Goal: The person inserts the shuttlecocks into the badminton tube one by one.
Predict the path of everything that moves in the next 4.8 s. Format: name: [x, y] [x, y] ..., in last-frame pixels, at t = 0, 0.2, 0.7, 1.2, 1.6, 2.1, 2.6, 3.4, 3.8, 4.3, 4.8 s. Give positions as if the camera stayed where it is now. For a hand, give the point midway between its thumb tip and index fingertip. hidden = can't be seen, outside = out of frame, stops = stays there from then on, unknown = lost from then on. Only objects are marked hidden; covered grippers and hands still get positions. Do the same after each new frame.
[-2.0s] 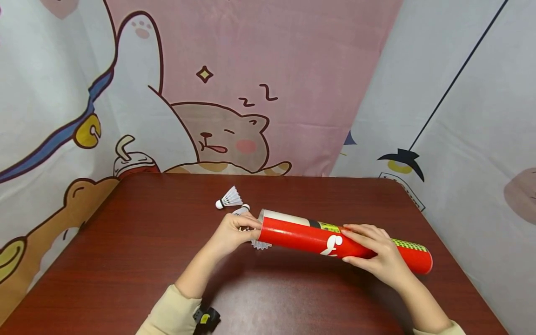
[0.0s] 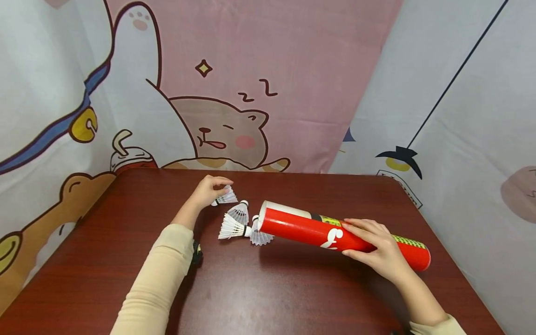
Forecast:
white plastic shuttlecock: [225, 196] [221, 198] [215, 202] [209, 205] [211, 197] [219, 190] [236, 198] [256, 210] [258, 212] [261, 212] hidden
left hand: [236, 187] [231, 188] [220, 190] [212, 196] [210, 192] [214, 187] [231, 196] [255, 209] [260, 215] [266, 221] [267, 226]

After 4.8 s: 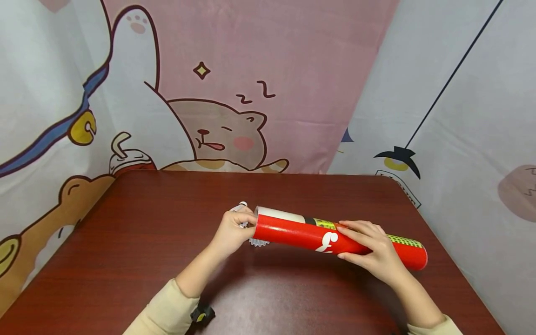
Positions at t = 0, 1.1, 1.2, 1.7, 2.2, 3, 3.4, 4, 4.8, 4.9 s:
white feather shuttlecock: [234, 230] [234, 230] [234, 230] [234, 230] [234, 230] [233, 234] [231, 235] [230, 228] [237, 217] [240, 218]
left hand: [266, 227] [236, 209] [233, 210] [227, 213] [230, 219] [231, 224] [230, 225] [230, 216] [233, 207] [235, 207]

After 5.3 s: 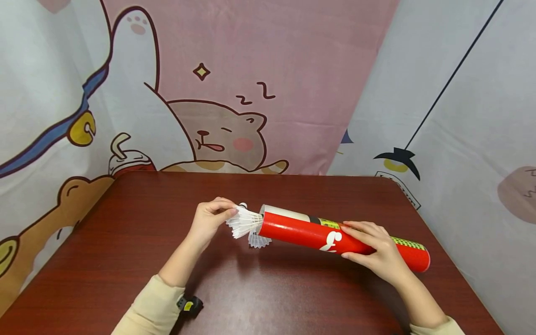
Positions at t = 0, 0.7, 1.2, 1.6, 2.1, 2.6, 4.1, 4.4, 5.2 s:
white feather shuttlecock: [245, 221] [251, 231] [255, 229] [255, 232] hidden hidden hidden hidden hidden
white plastic shuttlecock: [243, 206] [243, 206] [243, 206] [243, 206] [243, 206] [243, 206] [238, 218] [236, 216] [243, 209]
left hand: [243, 211] [255, 222] [262, 220] [267, 219] [269, 216] [269, 215] [234, 213] [232, 205] [236, 198]

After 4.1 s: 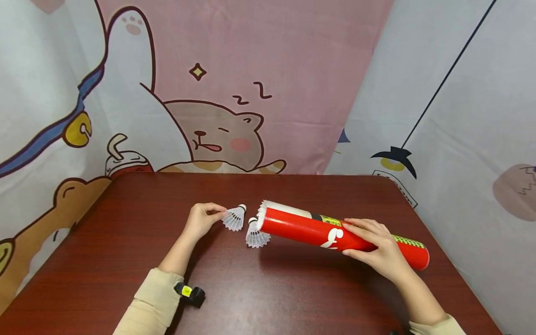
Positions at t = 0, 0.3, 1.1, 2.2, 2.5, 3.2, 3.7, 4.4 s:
red badminton tube: [343, 236] [344, 237] [344, 237] [341, 239] [338, 240] [341, 238] [350, 237] [363, 241]
white plastic shuttlecock: [234, 218] [232, 216] [238, 209] [253, 223] hidden hidden hidden hidden
left hand: [232, 213] [230, 205] [233, 198] [263, 216] [263, 219] [265, 215] [259, 217] [255, 233]
right hand: [351, 241] [350, 242] [351, 241] [346, 243] [344, 244] [348, 244] [360, 243] [371, 246]

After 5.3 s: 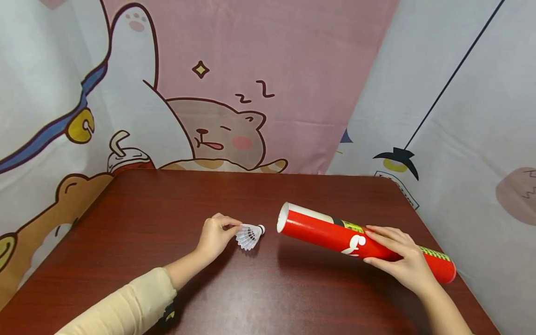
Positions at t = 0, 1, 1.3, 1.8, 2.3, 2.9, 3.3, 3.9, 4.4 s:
white plastic shuttlecock: [249, 235] [257, 217] [268, 218] [278, 221] [279, 223] hidden hidden hidden hidden
left hand: [248, 227] [253, 208] [265, 210] [282, 215] [289, 216] [292, 217] [280, 210] [236, 205] unknown
right hand: [374, 249] [374, 249] [375, 250] [372, 250] [373, 251] [371, 250] [371, 245] [367, 236] unknown

